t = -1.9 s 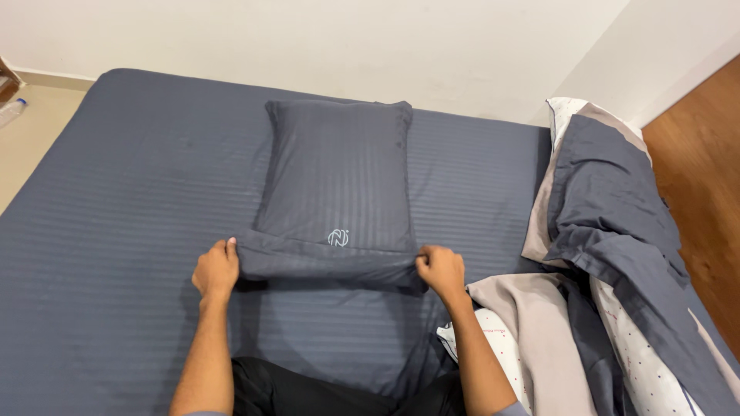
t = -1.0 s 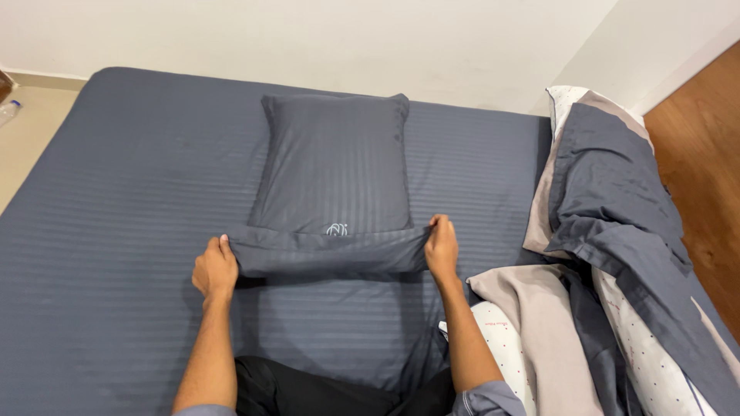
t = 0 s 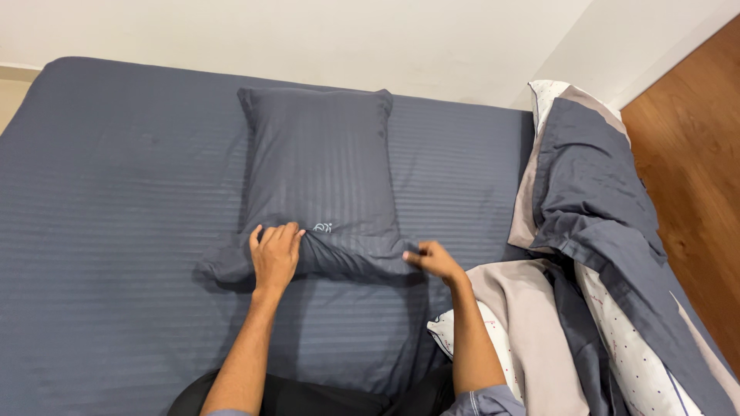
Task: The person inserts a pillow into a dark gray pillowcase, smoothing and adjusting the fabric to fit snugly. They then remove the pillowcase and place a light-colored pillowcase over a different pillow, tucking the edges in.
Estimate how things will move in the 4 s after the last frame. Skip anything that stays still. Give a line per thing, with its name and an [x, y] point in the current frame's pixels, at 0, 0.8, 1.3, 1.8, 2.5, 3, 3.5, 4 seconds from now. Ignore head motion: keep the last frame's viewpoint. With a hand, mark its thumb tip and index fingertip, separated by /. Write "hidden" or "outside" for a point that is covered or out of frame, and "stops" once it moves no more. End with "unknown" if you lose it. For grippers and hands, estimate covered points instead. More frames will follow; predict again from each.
pillow in dark gray striped pillowcase: [319, 187] [324, 186] [328, 190] [326, 202] [321, 199] [321, 198] [316, 203] [316, 203]
left hand: [303, 231]/[296, 230] [232, 260]/[228, 268] [213, 258]/[212, 259] [214, 268]/[206, 264] [216, 247]/[214, 254] [306, 259]/[296, 246] [306, 248]/[296, 251] [311, 247]/[294, 250]
right hand: [403, 257]/[408, 257] [420, 227]/[422, 229] [421, 232]/[425, 241] [422, 241]/[423, 246] [417, 226]/[417, 227] [411, 230]/[416, 220] [371, 242]/[379, 245] [315, 285]/[320, 248]

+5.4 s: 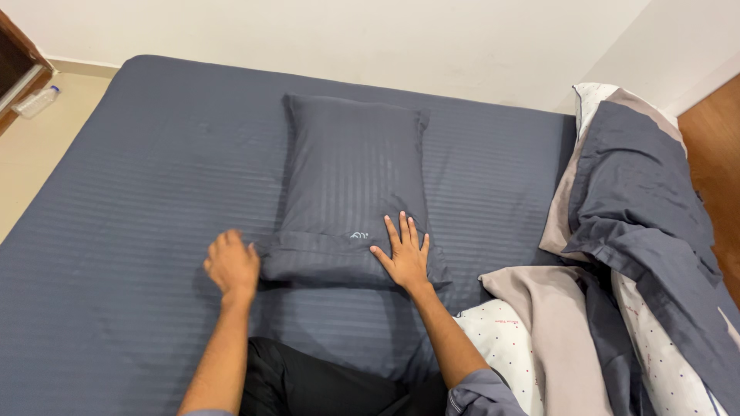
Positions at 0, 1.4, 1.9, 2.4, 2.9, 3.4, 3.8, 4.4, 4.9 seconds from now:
pillow in dark gray striped pillowcase: [354, 193] [351, 197] [355, 194] [357, 207] [336, 222] [342, 215] [339, 212] [338, 219] [341, 214]
left hand: [253, 240]/[237, 230] [361, 263]/[347, 224] [332, 234]/[285, 214] [325, 232]/[285, 217] [348, 255]/[333, 216] [359, 253]/[343, 221] [354, 257]/[340, 224] stops
right hand: [371, 249]/[387, 217] [368, 251]/[385, 220] [397, 234]/[427, 220] [402, 240]/[434, 238] [360, 259]/[390, 223] [346, 262]/[358, 232] [356, 259]/[359, 236] [360, 259]/[360, 239] [352, 247]/[361, 232]

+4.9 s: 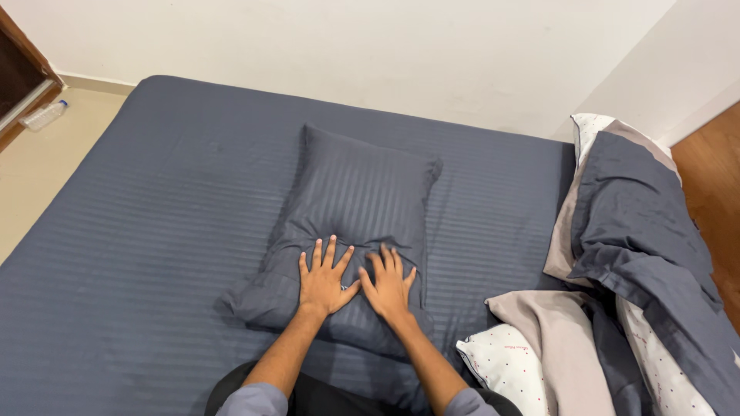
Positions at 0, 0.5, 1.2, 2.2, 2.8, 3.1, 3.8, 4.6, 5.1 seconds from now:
left hand: [361, 282]/[351, 246] [363, 287]/[350, 252] [365, 285]/[350, 249] [365, 287]/[349, 246] [276, 252]/[254, 250] [264, 259]/[258, 261] [289, 268]/[281, 271] [340, 319]/[333, 298] [339, 343]/[335, 318]
right hand: [360, 271]/[368, 256] [337, 226]/[348, 200] [334, 228]/[347, 203] [346, 234]/[354, 208] [405, 283]/[424, 280] [410, 282]/[411, 284] [382, 314]/[395, 302] [383, 307]/[388, 303] [373, 322]/[391, 310]

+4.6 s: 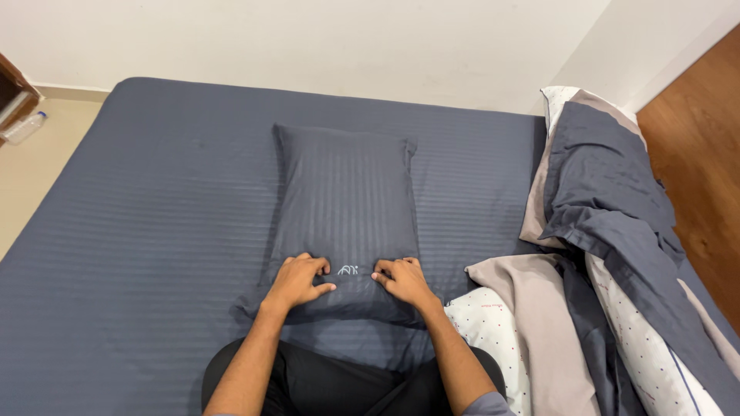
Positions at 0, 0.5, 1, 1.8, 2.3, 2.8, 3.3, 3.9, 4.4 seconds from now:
left hand: [333, 291]/[326, 272] [334, 313]/[329, 292] [340, 318]/[337, 311] [293, 260]/[277, 264] [274, 276]/[257, 268] [276, 248]/[271, 262] [242, 255]/[238, 259] [361, 257]/[353, 226] [357, 259]/[348, 230]
right hand: [373, 278]/[378, 275] [364, 290]/[380, 280] [358, 293]/[362, 294] [415, 274]/[420, 274] [416, 264]/[419, 266] [416, 250]/[426, 252] [414, 256]/[417, 257] [359, 266]/[363, 236] [356, 267]/[360, 239]

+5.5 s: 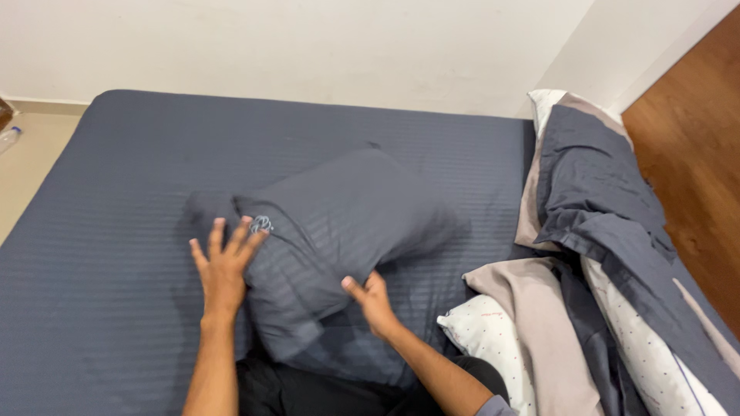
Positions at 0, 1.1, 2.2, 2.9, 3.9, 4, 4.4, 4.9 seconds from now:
pillow in dark gray striped pillowcase: [330, 237] [327, 246] [326, 262] [328, 266] [335, 261] [336, 265] [334, 264] [326, 264]
left hand: [229, 263]/[264, 232] [238, 243]/[223, 240] [296, 251]/[254, 228] [295, 250]/[253, 227] [297, 256]/[256, 226] stops
right hand: [345, 276]/[348, 264] [411, 230]/[433, 232] [336, 263]/[351, 228] [364, 222]/[389, 204] [281, 234]/[289, 204] [288, 229]/[292, 207] [288, 232]/[292, 210] [346, 259]/[365, 223]

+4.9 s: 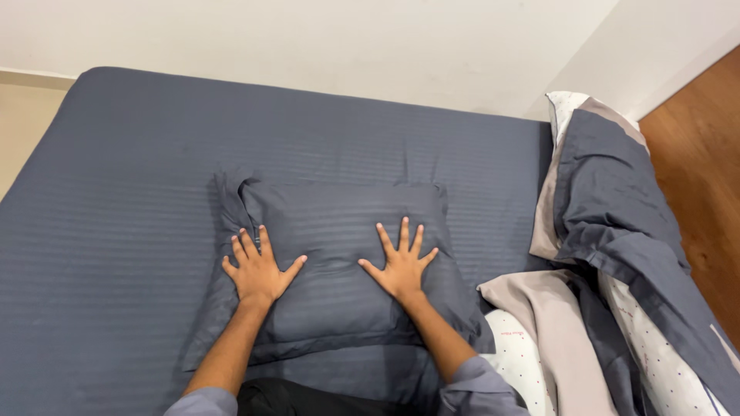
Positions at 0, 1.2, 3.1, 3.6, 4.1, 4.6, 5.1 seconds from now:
pillow in dark gray striped pillowcase: [338, 268] [348, 270] [523, 257] outside outside stops
white dotted pillow with loose gray and beige pillowcases: [659, 325] [659, 325] [659, 325] [659, 325] [693, 392] [670, 373] [535, 231]
left hand: [304, 258]/[259, 227] [274, 294]/[256, 286] unknown
right hand: [359, 264]/[379, 225] [378, 314]/[383, 307] [620, 362]/[656, 318] outside outside outside [658, 338]/[670, 327]

